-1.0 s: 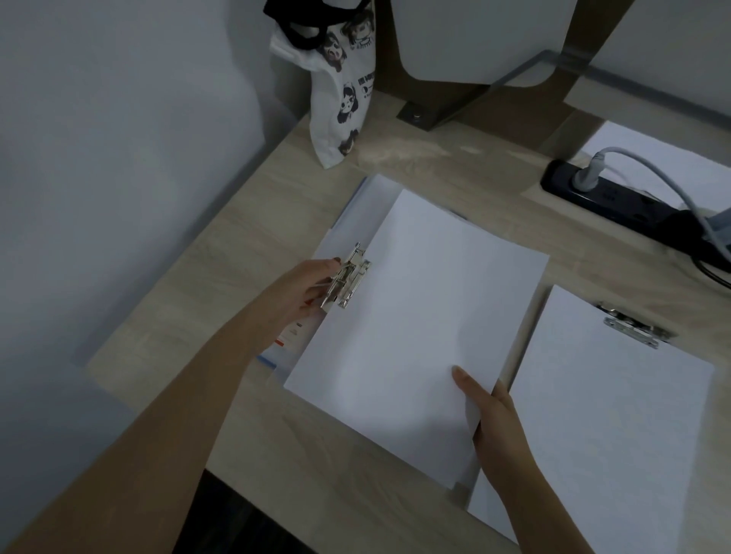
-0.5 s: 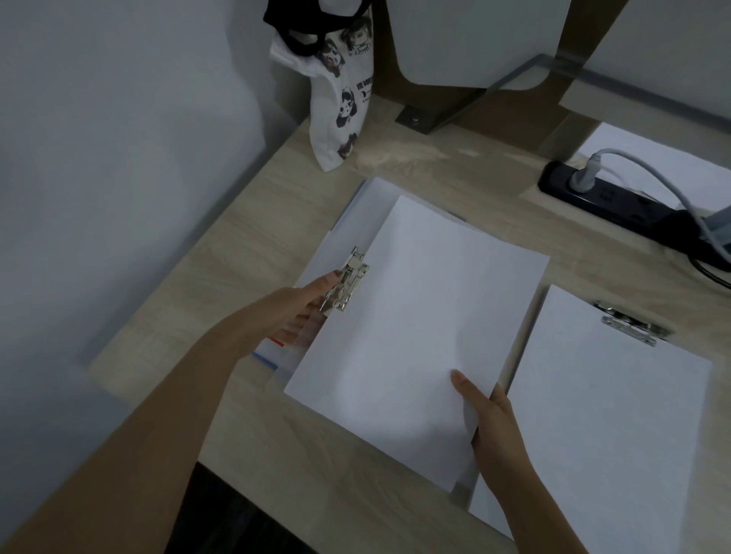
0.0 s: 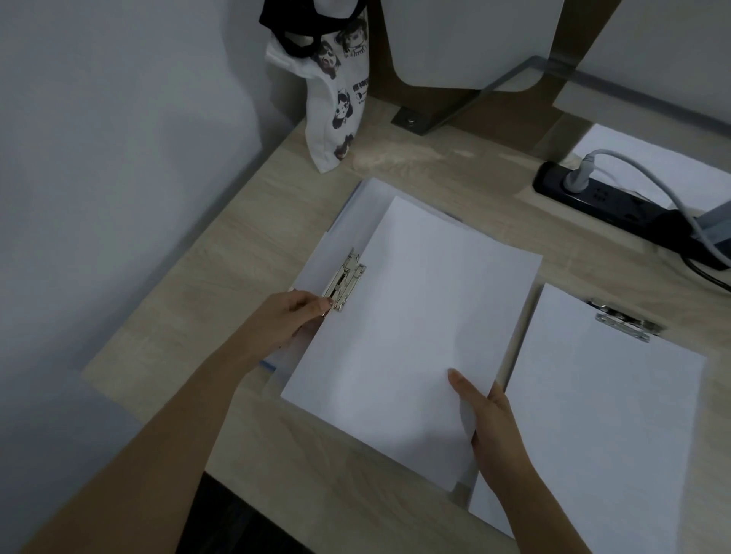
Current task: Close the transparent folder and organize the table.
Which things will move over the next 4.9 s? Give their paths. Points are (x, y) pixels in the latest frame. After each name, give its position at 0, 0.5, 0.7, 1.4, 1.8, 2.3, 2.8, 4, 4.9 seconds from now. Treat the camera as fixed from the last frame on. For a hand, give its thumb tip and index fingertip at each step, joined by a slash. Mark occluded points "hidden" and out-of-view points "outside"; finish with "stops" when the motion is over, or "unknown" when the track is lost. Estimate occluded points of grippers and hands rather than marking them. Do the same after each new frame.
transparent folder with white paper: (489, 368) (516, 388) (665, 497) (599, 447) (542, 372) (385, 314) (433, 338) (494, 460) hidden
transparent folder with white paper: (345, 231) (345, 231) (345, 231) (345, 231) (345, 231) (334, 298) (322, 371) hidden hidden
blue folder: hidden hidden (278, 357) (278, 357) (278, 357) (307, 312) (334, 270) (485, 294) (476, 343)
left hand: (328, 299)/(331, 314) (385, 291)/(404, 310) (588, 380)/(611, 385) (546, 423)/(488, 395) (461, 329)/(444, 344) (321, 275)/(307, 266) (339, 304)/(344, 290) (417, 241)/(405, 272) (436, 337)/(416, 313)
right hand: (450, 371)/(451, 360) (458, 362)/(468, 335) outside/(584, 357) (683, 497)/(682, 507) (608, 436)/(598, 427) (442, 350)/(459, 335) (496, 356)/(494, 357) (595, 366)/(565, 381) (557, 374)/(575, 362)

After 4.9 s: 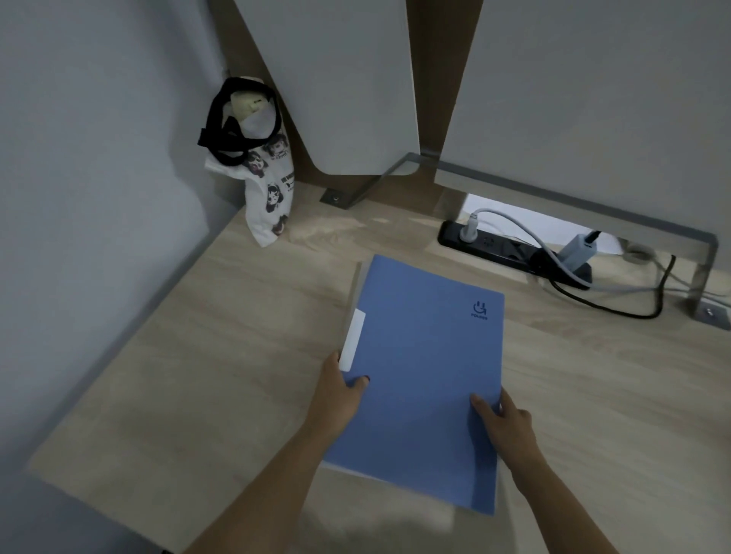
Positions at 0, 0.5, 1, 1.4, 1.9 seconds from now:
blue folder: (420, 379) (410, 381) (302, 364) (338, 335) (344, 295)
left hand: (367, 374)/(350, 357) (355, 376)/(338, 340) (236, 332)/(224, 325) (272, 298)/(266, 294) (291, 260)/(288, 260)
right hand: (469, 391)/(488, 379) (471, 398)/(465, 388) (342, 397)/(333, 383) (376, 360)/(371, 360) (385, 314)/(396, 320)

